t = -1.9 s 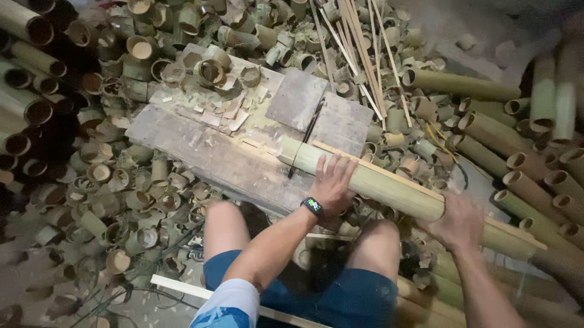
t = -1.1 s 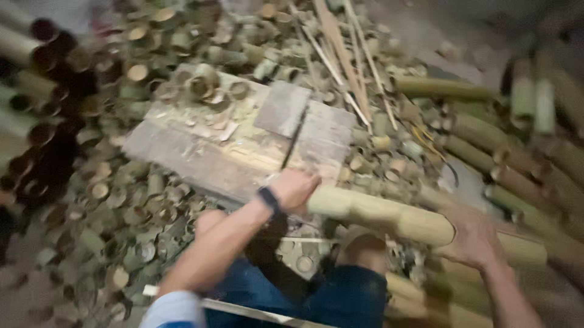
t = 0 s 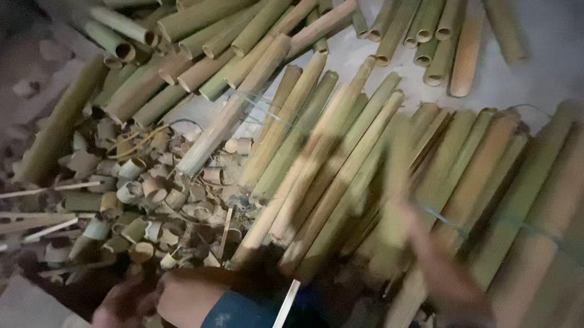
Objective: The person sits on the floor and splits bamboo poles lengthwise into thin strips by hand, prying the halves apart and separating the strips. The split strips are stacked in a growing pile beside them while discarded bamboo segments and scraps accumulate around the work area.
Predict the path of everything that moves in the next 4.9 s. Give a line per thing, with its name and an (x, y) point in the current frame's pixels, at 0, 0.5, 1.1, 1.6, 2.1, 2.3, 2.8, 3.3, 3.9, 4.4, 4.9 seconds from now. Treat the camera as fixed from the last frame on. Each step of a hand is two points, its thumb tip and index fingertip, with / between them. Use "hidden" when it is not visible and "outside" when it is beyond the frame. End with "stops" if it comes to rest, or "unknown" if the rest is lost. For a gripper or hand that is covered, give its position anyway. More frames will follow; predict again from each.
pale green bamboo tube: (398, 187) (370, 173) (331, 129) (331, 129) (331, 129) (331, 129) (331, 129) (331, 129) hidden hidden hidden
tan bamboo tube: (271, 125) (271, 125) (271, 125) (271, 125) (271, 125) (272, 170) (196, 217) (193, 270) (175, 179) (174, 164) (172, 160)
thin tan bamboo measuring strip: hidden hidden (204, 168) (224, 156) (238, 176) (277, 204) (154, 266) (136, 312) (102, 225) (89, 210) (91, 203)
left hand: (156, 293)/(144, 278) (178, 307)/(163, 297) (184, 292)/(167, 277) (170, 293)/(155, 283) (171, 291)/(155, 281) (234, 212)/(247, 216) outside outside (84, 306)/(28, 305) (48, 279)/(9, 286) (42, 290)/(11, 288)
right hand: (390, 190)/(399, 189) (368, 157)/(374, 157) (219, 183)/(226, 162) (239, 178)/(254, 174) (227, 196)/(249, 191) (265, 226)/(262, 228) (235, 224)/(226, 219) (156, 297)/(135, 294) (147, 226)/(118, 215) (134, 218)/(104, 193) (137, 204)/(115, 185)

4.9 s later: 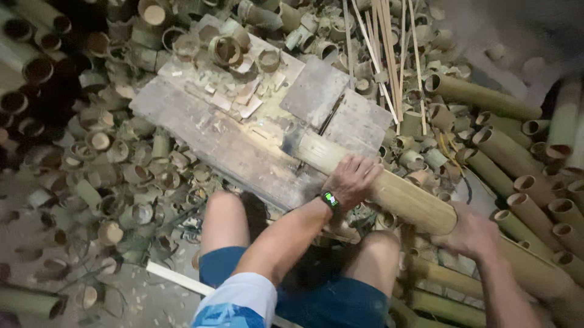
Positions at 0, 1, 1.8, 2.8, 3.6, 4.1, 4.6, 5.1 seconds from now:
tan bamboo tube: (424, 210) (426, 202) (373, 224) (395, 219) (377, 236) (378, 248) (404, 241) (393, 183)
thin tan bamboo measuring strip: (429, 194) hidden hidden hidden (366, 230) (369, 243) (402, 239) (403, 220)
short tan bamboo offcut with dark end: (294, 141) (299, 137) (252, 158) (110, 102) hidden hidden hidden hidden
left hand: (373, 181)/(382, 164) (369, 193)/(378, 158) (257, 159)/(261, 144) (151, 135)/(181, 113) (289, 204)/(272, 190) (273, 197)/(260, 191) (309, 219)/(292, 206) (399, 193)/(401, 177)
right hand: (435, 243)/(446, 215) (433, 232)/(445, 202) (384, 275)/(402, 237) (405, 281)/(421, 239) (398, 259)/(401, 245) (379, 272)/(387, 265) (434, 257)/(426, 247) (425, 261)/(427, 215)

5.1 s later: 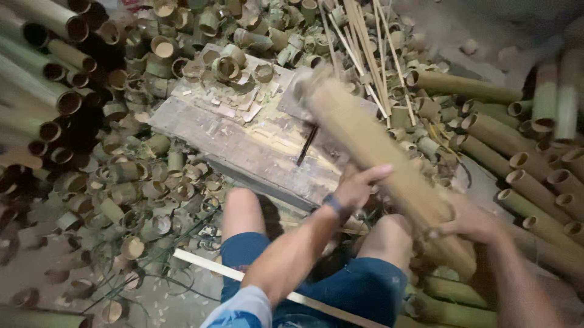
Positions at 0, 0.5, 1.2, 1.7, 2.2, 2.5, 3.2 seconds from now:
tan bamboo tube: (392, 173) (398, 200) (400, 189) (405, 187) (412, 184) stops
thin tan bamboo measuring strip: (402, 198) (402, 190) (413, 182) (420, 177) hidden hidden hidden
left hand: (391, 167)/(393, 155) (368, 184)/(362, 191) (358, 179)/(366, 160) (364, 179)/(373, 158) (369, 179)/(378, 153) (367, 176)/(370, 144) (376, 183)/(377, 142)
right hand: (430, 234)/(425, 193) (424, 232)/(434, 206) (426, 218)/(434, 196) (431, 221)/(448, 191) (435, 218)/(443, 194) (439, 214)/(448, 188) (436, 225)/(448, 198)

